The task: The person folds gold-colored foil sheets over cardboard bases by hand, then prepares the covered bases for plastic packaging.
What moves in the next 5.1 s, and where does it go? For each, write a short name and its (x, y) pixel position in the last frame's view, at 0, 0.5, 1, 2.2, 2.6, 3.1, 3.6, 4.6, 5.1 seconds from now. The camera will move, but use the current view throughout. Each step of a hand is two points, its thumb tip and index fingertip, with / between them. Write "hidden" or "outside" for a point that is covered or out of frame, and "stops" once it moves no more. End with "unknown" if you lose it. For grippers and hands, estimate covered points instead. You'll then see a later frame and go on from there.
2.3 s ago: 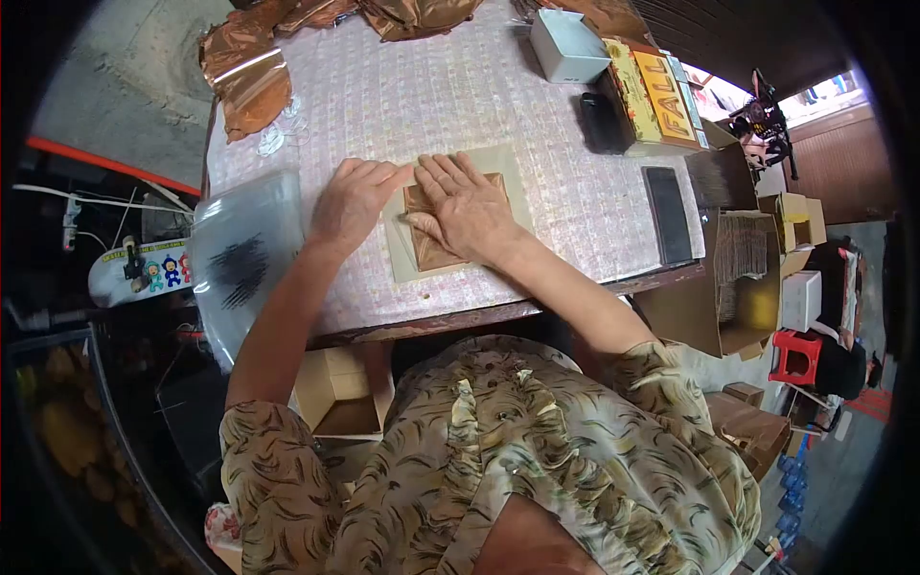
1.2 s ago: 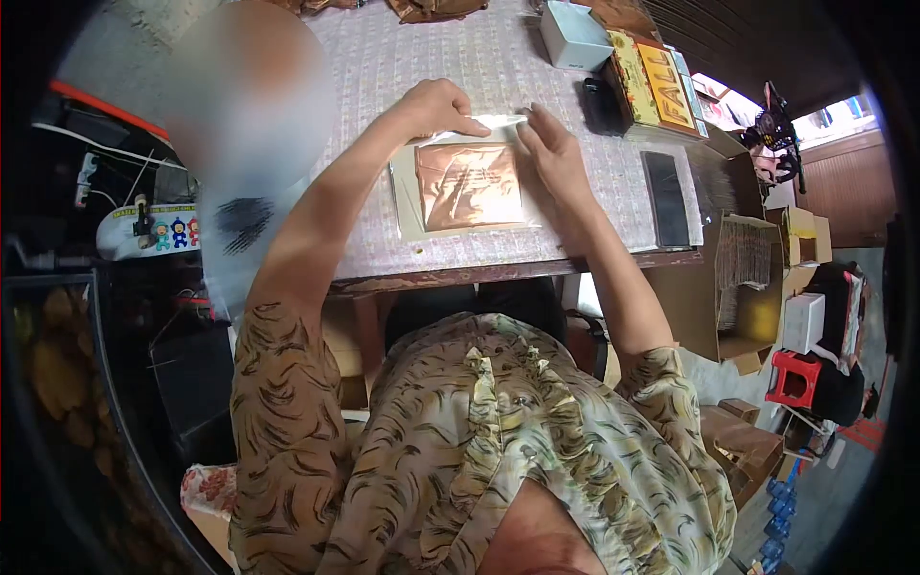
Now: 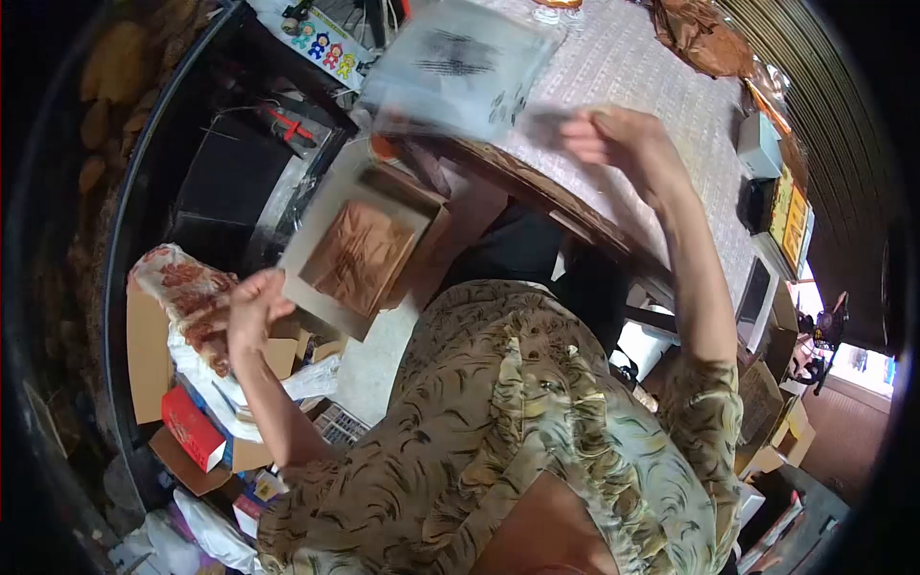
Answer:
clear packet with folded copper foil and card: (359, 252) (389, 238) hidden hidden hidden hidden hidden hidden hidden
copper foil letter A balloon: (704, 36) (704, 36) (704, 36) (714, 25) (718, 22) (720, 11) (713, 42) (680, 132) (651, 144)
left hand: (278, 276)/(285, 274) (360, 241)/(368, 243) (308, 149)/(303, 141) (703, 44)/(696, 40) (712, 37)/(705, 36) (711, 60)/(714, 36) unknown
right hand: (599, 116)/(576, 115) (680, 206)/(663, 203) (684, 227)/(672, 225) (717, 58)/(725, 41) (711, 43)/(709, 46) (745, 26)/(742, 24) unknown

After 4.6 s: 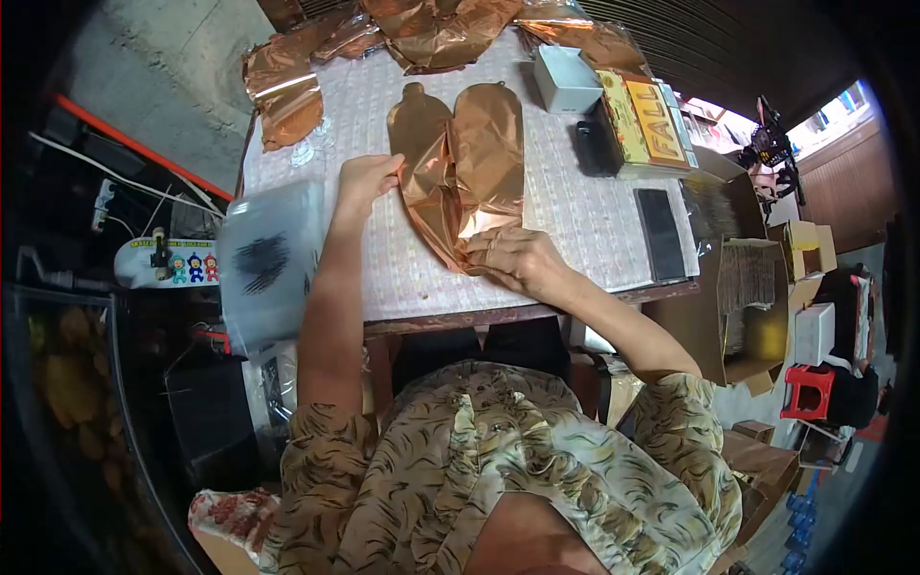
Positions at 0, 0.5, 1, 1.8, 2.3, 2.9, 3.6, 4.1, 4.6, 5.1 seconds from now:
copper foil letter A balloon: (460, 170) (446, 202) (446, 180) (446, 180) (446, 180) (446, 180) (446, 180) (446, 180) (450, 198) (445, 206)
stack of yellow FALL cards: (647, 121) (647, 121) (647, 121) (647, 121) (645, 124) (659, 134) (655, 138) (660, 133) stops
small white open box: (566, 79) (566, 79) (566, 79) (566, 79) (566, 79) (566, 79) (583, 82) stops
small black plastic holder: (592, 147) (592, 147) (592, 147) (592, 147) (589, 165) (590, 157) (590, 148) stops
left hand: (398, 154)/(399, 163) (364, 165)/(338, 160) (420, 169)/(415, 135) (565, 147)/(563, 137) (627, 134)/(597, 120) (637, 140)/(615, 127) (585, 101)/(581, 93) (560, 95)/(568, 79) (417, 221)/(424, 208) (406, 149)/(392, 120)
right hand: (488, 267)/(478, 258) (498, 211)/(502, 175) (552, 134)/(560, 104) (659, 91)/(677, 89) (674, 116)/(661, 130) (688, 126)/(674, 137) (687, 130)/(673, 141) (694, 124)/(704, 124) (603, 176)/(604, 165) (477, 172)/(486, 133)

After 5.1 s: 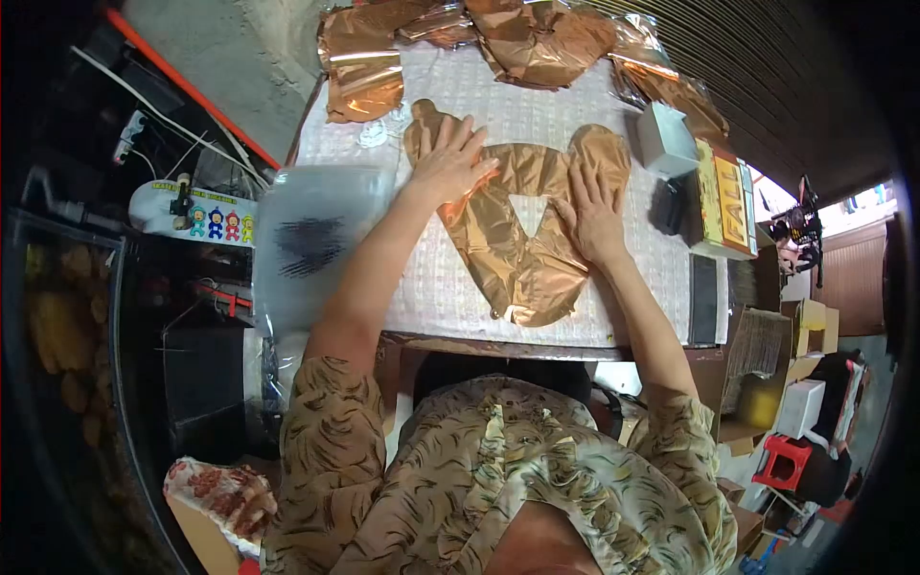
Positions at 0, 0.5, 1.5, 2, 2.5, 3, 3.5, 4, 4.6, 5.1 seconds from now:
small coil of white ribbon: hidden hidden (369, 130) (369, 130) (368, 133) (364, 126) (362, 122) (381, 85) (377, 55) (441, 65)
left hand: (491, 161)/(480, 126) (450, 123)/(442, 103) (351, 69)/(345, 76) (341, 76)/(336, 91) (352, 87)/(341, 89) (369, 131)/(367, 121) (356, 118)/(358, 118) (390, 92)/(379, 78) (379, 47)/(381, 44) (427, 72)/(443, 60)
right hand: (558, 203)/(574, 166) (559, 198)/(586, 163) (457, 131)/(469, 96) (419, 124)/(413, 104) (383, 145)/(379, 131) (419, 135)/(414, 123) (410, 114)/(408, 108) (396, 80)/(393, 82) (418, 114)/(434, 112) (437, 55)/(437, 59)

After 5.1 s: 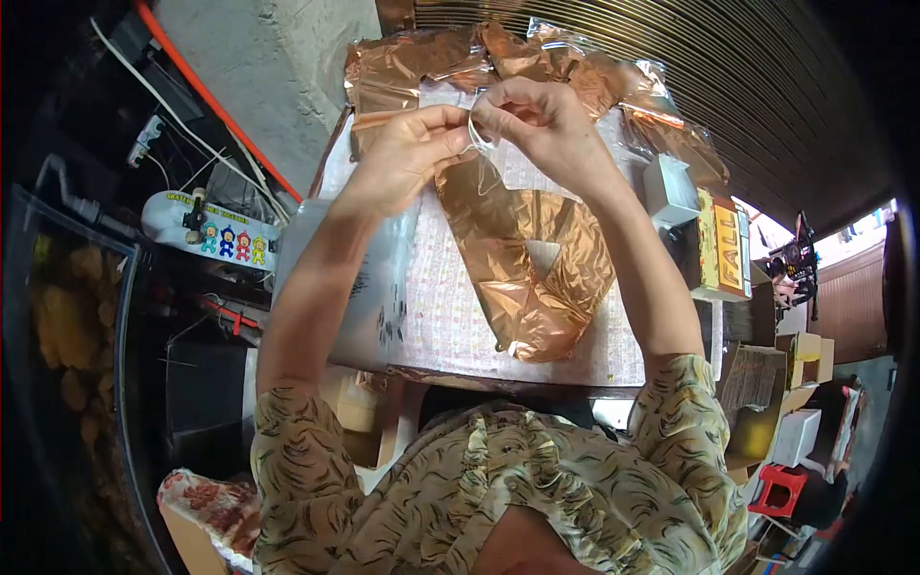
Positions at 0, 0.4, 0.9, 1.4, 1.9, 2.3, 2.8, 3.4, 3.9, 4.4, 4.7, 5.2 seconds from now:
small coil of white ribbon: (482, 129) (494, 118) (511, 124) (518, 155) (514, 181) (507, 199) (503, 200) (514, 223) (466, 222) (420, 185) stops
left hand: (465, 132)/(479, 120) (474, 128)/(483, 116) (474, 135)/(479, 127) (469, 140)/(484, 132) (504, 169)/(511, 161) (520, 181)/(518, 171) (514, 182)/(522, 187) (504, 217)/(512, 202) (451, 211)/(457, 208) (374, 363)/(383, 341) (363, 423)/(374, 409) (359, 136)/(353, 140)
right hand: (477, 119)/(475, 120) (501, 118)/(493, 122) (518, 117)/(507, 137) (525, 152)/(516, 165) (511, 181)/(520, 203) (510, 196)/(507, 207) (513, 197)/(505, 203) (518, 221)/(517, 222) (465, 219)/(467, 223) (422, 181)/(435, 185) (415, 191)/(412, 182) (398, 151)/(389, 123)

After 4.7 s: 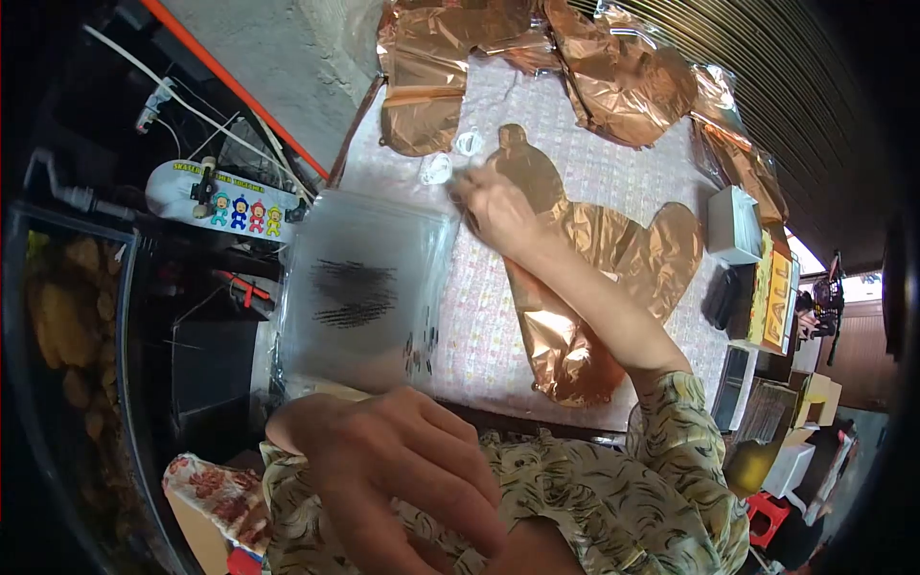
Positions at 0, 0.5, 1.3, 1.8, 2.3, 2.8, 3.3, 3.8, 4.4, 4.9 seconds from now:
copper foil letter F balloon: (427, 69) (426, 66) (428, 65) (431, 57) (429, 59) (429, 60) (428, 53) (430, 50) (436, 52) (446, 43)
left hand: outside (393, 116)/(384, 118) (372, 107)/(370, 115) (410, 105)/(415, 113) (406, 122)/(408, 112) (415, 90)/(409, 94) (417, 84)/(413, 82) (424, 90)/(422, 85) (387, 108)/(406, 89) (417, 94)/(409, 89)
right hand: (460, 195)/(456, 182) (440, 140)/(432, 105) (427, 106)/(436, 109) (407, 143)/(430, 114) (444, 95)/(449, 99) (438, 101)/(447, 103) (445, 98)/(451, 99) (436, 92)/(442, 95) (460, 70)/(463, 70) (488, 40)/(478, 51)

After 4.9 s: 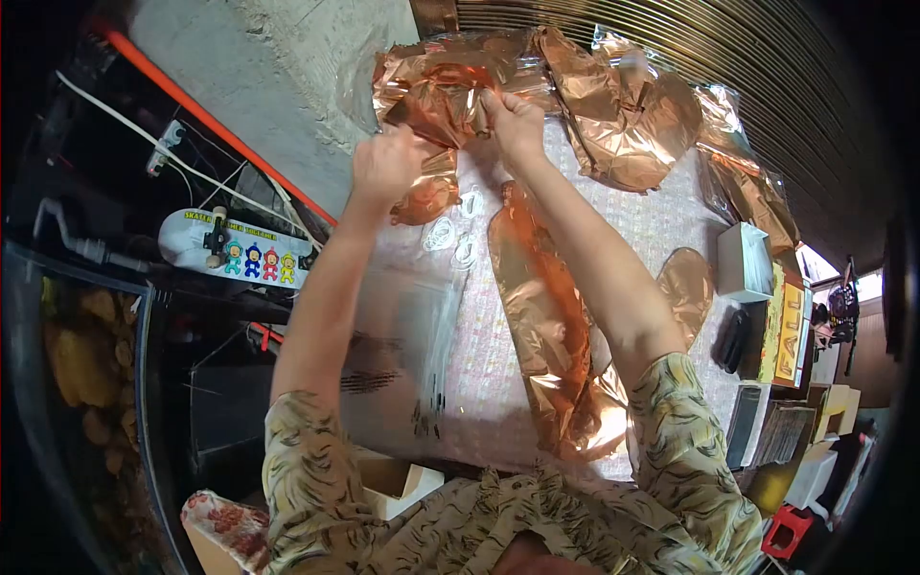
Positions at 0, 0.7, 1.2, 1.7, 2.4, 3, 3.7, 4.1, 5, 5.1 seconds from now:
copper foil letter F balloon: (438, 101) (453, 113) (456, 116) (441, 105) (538, 44) (784, 139) (740, 206) (707, 265) (653, 362) (647, 363)
left hand: (415, 154)/(407, 148) (425, 147)/(394, 133) (427, 146)/(398, 135) (394, 143)/(381, 150) (467, 136)/(451, 97) (444, 82)/(401, 60) (399, 178)/(367, 145) (409, 173)/(401, 153) (577, 226)/(602, 261) (595, 255)/(596, 269)
right hand: (482, 93)/(473, 105) (504, 100)/(493, 107) (509, 110)/(499, 111) (510, 88)/(502, 98) outside/(683, 2) unknown

